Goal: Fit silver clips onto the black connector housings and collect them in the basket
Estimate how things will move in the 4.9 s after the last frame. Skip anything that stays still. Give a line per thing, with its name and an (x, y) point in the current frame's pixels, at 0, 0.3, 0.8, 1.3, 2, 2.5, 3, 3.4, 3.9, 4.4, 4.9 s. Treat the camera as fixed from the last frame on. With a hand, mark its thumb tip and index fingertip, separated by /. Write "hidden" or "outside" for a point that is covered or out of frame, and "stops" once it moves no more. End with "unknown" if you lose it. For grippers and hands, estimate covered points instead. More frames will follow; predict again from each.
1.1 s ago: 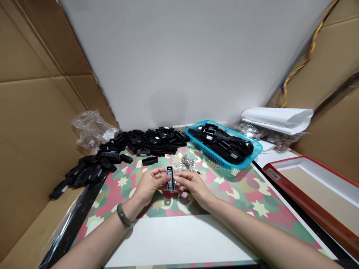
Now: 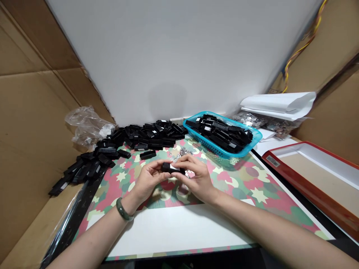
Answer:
black connector housing: (173, 169) (172, 166) (158, 155) (158, 156) (159, 158) (157, 161) (158, 162) (159, 161) (160, 161) (162, 161) (167, 160)
small silver clip: hidden hidden hidden hidden (173, 153) (161, 158) hidden hidden hidden hidden hidden
left hand: (172, 175)/(171, 159) (168, 171)/(171, 161) (160, 159)/(157, 152) (161, 160)/(158, 153) (162, 161)/(160, 153) (162, 162)/(163, 157) (160, 163)/(164, 157) (160, 163)/(164, 157) (161, 165)/(165, 158) (162, 163)/(167, 158) (163, 162)/(163, 153)
right hand: (174, 171)/(172, 167) (179, 157)/(177, 159) (187, 151)/(189, 154) (179, 155)/(179, 156) (173, 154)/(174, 153) (159, 161)/(163, 152) (158, 163)/(162, 154) (160, 163)/(162, 152) (160, 163)/(163, 152) (161, 162)/(164, 152) (169, 168)/(162, 154)

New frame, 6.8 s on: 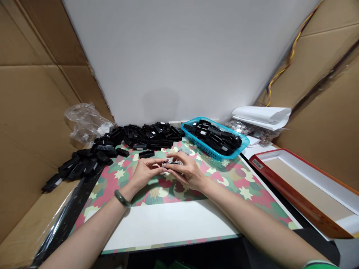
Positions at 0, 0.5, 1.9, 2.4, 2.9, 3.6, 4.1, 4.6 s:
black connector housing: (172, 164) (171, 166) (171, 170) (171, 168) (170, 164) (152, 150) (148, 150) (159, 157)
small silver clip: hidden hidden hidden hidden hidden hidden (162, 170) (166, 157)
left hand: (167, 169)/(168, 161) (166, 171)/(168, 165) (163, 168)/(166, 158) (163, 166)/(164, 156) (164, 167)/(162, 151) (151, 152)/(153, 145) (150, 153)/(150, 142) (159, 160)/(156, 150)
right hand: (170, 170)/(163, 168) (170, 173)/(164, 171) (168, 174)/(164, 166) (170, 170)/(166, 163) (170, 170)/(166, 159) (170, 164)/(172, 166) (165, 172)/(163, 173) (166, 156)/(168, 157)

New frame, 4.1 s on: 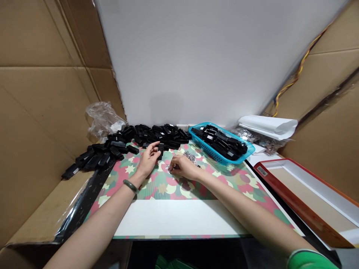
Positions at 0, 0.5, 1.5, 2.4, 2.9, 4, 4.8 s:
black connector housing: (159, 149) (170, 156) (166, 154) (168, 154) (178, 163) (182, 168) (182, 164)
small silver clip: (170, 169) (177, 156) hidden hidden hidden hidden hidden
left hand: (161, 152)/(161, 142) (170, 158)/(167, 149) (166, 158)/(168, 153) (166, 158)/(168, 154) (176, 165)/(176, 154) (177, 170)/(177, 160) (176, 163)/(178, 156)
right hand: (173, 171)/(171, 172) (178, 156)/(179, 156) (170, 154)/(169, 158) (166, 155)/(165, 159) (179, 166)/(174, 161) (178, 172)/(175, 157) (181, 162)/(180, 153)

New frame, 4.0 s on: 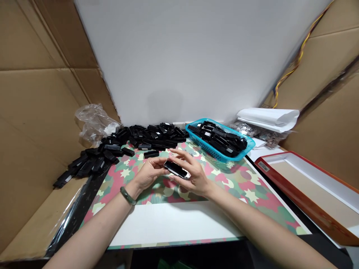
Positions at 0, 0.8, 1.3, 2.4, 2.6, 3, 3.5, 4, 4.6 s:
left hand: (172, 172)/(172, 161) (171, 165)/(173, 157) (176, 171)/(176, 163) stops
right hand: (172, 174)/(167, 159) (176, 163)/(174, 153) (175, 168)/(174, 160) (174, 168)/(173, 160) (175, 168)/(174, 160) (175, 169)/(173, 160) (173, 166)/(173, 159) (173, 165)/(174, 160) (174, 168)/(176, 157)

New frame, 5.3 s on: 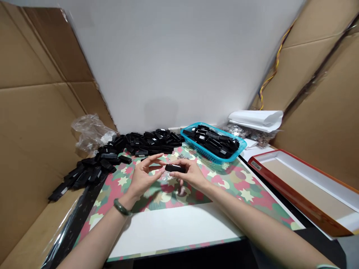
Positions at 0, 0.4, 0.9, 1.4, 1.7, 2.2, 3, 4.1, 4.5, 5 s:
black connector housing: (176, 168) (176, 169) (175, 171) (175, 155) hidden hidden hidden hidden hidden hidden
black connector housing: (148, 160) (148, 160) (148, 160) (148, 160) (148, 160) (148, 160) (148, 160) (147, 160) (159, 160) (158, 163)
left hand: (165, 170)/(163, 155) (166, 167)/(167, 161) (167, 167)/(167, 169) (158, 160)/(159, 159) (160, 161)/(158, 160) (153, 160)/(153, 159) (164, 166)/(168, 169) (150, 163)/(149, 157) (159, 164)/(157, 157) (161, 165)/(157, 161)
right hand: (169, 173)/(169, 165) (170, 173)/(171, 161) (168, 173)/(170, 170) (178, 156)/(182, 159) (203, 133)/(204, 139) (183, 156)/(183, 161) (175, 175)/(165, 171) (178, 166)/(177, 169) (168, 178)/(166, 178) (171, 173)/(170, 177)

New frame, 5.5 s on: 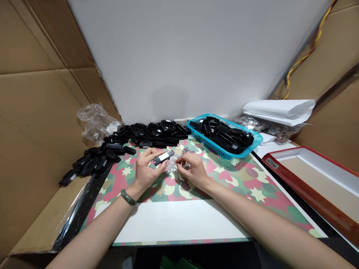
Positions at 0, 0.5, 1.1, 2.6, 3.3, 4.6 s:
black connector housing: (163, 157) (167, 159) (166, 158) (174, 178) (179, 169) (179, 170)
left hand: (167, 159)/(168, 152) (170, 161)/(171, 157) (170, 161)/(166, 150) (176, 173)/(179, 170) (174, 173)/(174, 163) (169, 166)/(174, 161)
right hand: (179, 163)/(178, 166) (178, 162)/(176, 165) (177, 163)/(174, 166) (179, 163)/(177, 166) (176, 172)/(171, 168) (177, 174)/(169, 169)

